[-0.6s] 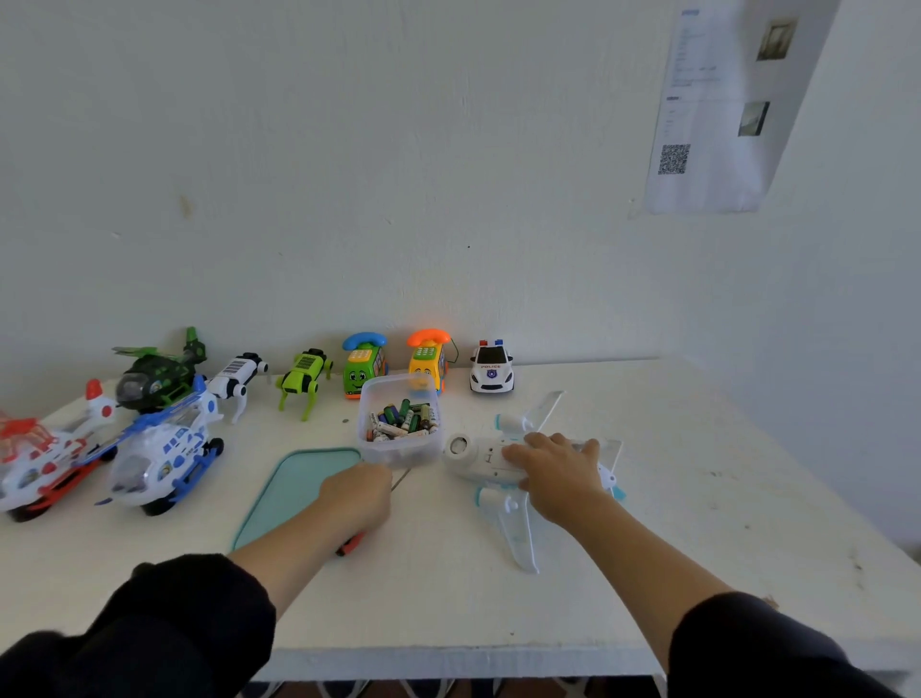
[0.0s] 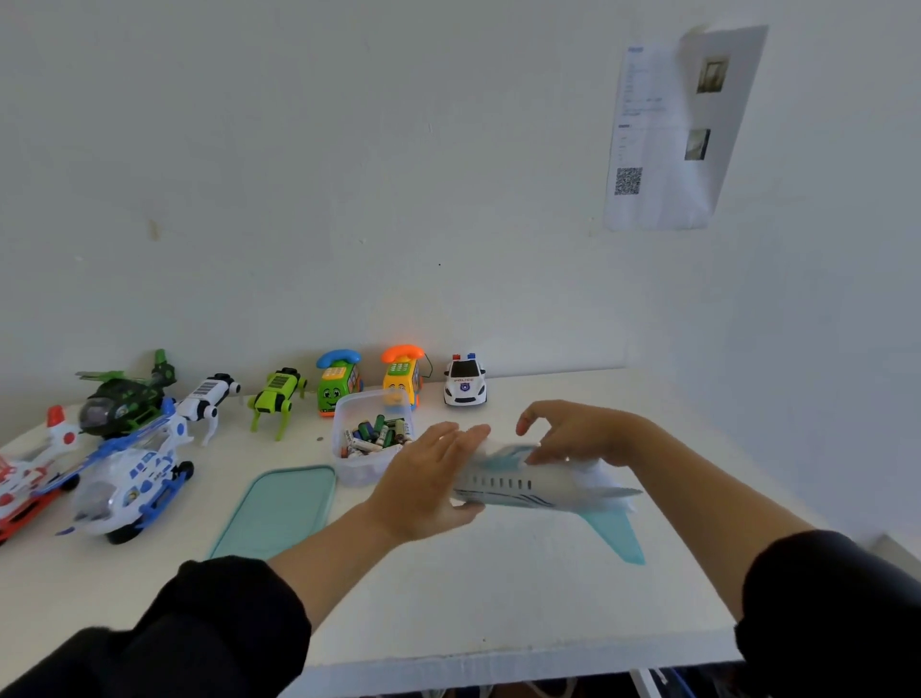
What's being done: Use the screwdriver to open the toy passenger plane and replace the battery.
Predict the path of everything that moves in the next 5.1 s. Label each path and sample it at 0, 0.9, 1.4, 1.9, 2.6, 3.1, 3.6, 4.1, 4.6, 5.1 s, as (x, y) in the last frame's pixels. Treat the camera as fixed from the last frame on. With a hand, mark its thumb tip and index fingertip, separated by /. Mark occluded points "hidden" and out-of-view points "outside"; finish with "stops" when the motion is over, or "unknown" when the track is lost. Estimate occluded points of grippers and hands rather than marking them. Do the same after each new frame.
white and blue toy passenger plane: (532, 485) (557, 406) (550, 378) (549, 389) stops
red-handled screwdriver: hidden hidden (351, 524) hidden hidden (384, 445) (407, 439) (392, 473) stops
clear plastic box of batteries: (373, 436) (373, 436) (373, 436) (373, 436) (373, 436) (373, 436) (374, 437) (374, 474) (367, 494) (367, 494)
teal plastic lid: (276, 517) (276, 517) (276, 517) (276, 517) (276, 517) (276, 517) (276, 517) (276, 517) (278, 522) (318, 405)
left hand: (484, 503)/(485, 428) (551, 395)/(531, 404) (544, 379)/(523, 390) (543, 398)/(527, 392) (353, 536)/(351, 503) (375, 439)/(365, 435) (400, 412)/(405, 432) (399, 493)/(398, 507) (327, 528)/(292, 505) (255, 392)/(267, 383)
right hand: (518, 458)/(513, 436) (628, 473)/(660, 455) (630, 469)/(662, 451) (632, 468)/(663, 451) (560, 489)/(574, 469) (493, 494)/(510, 469) (493, 489)/(511, 463) (495, 492)/(512, 471) (432, 515)/(424, 493) (433, 495)/(420, 484)

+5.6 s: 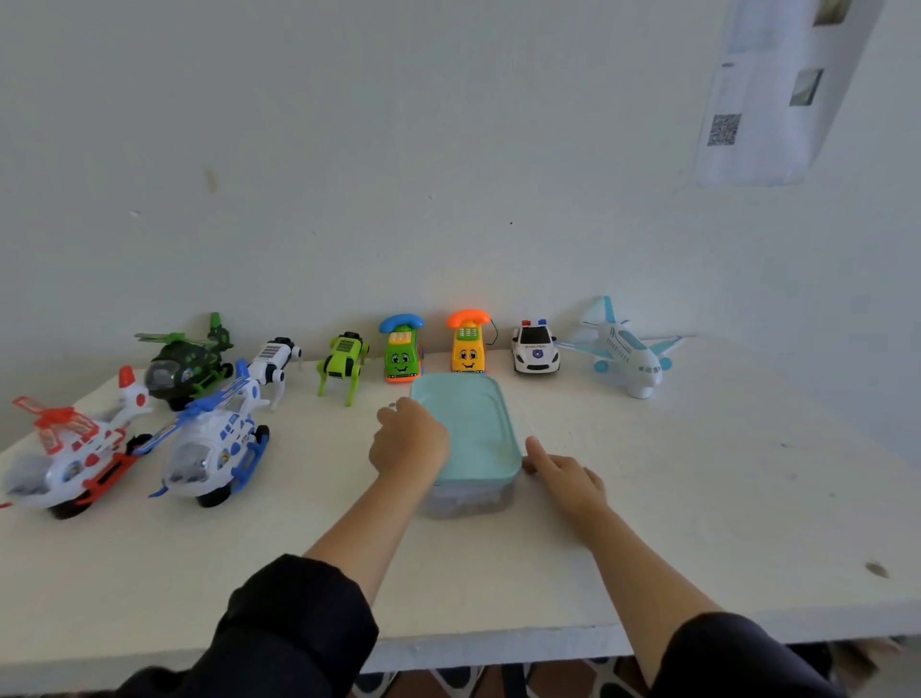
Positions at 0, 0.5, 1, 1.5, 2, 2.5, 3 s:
clear plastic box of batteries: (469, 486) (469, 493) (469, 539) (469, 552) (472, 555) (473, 551) (454, 518)
teal plastic lid: (466, 426) (463, 435) (465, 468) (466, 474) (469, 478) (473, 478) (457, 463)
left hand: (416, 424)/(403, 412) (421, 441)/(398, 402) (417, 451)/(413, 435) (424, 403)/(423, 429) (420, 409)/(419, 428) (485, 454)/(464, 424) (493, 537)/(478, 469)
right hand: (530, 440)/(511, 464) (519, 453)/(516, 474) (520, 493)/(521, 508) (490, 404)/(491, 435) (495, 407)/(496, 418) (481, 427)/(481, 403) (516, 458)/(523, 437)

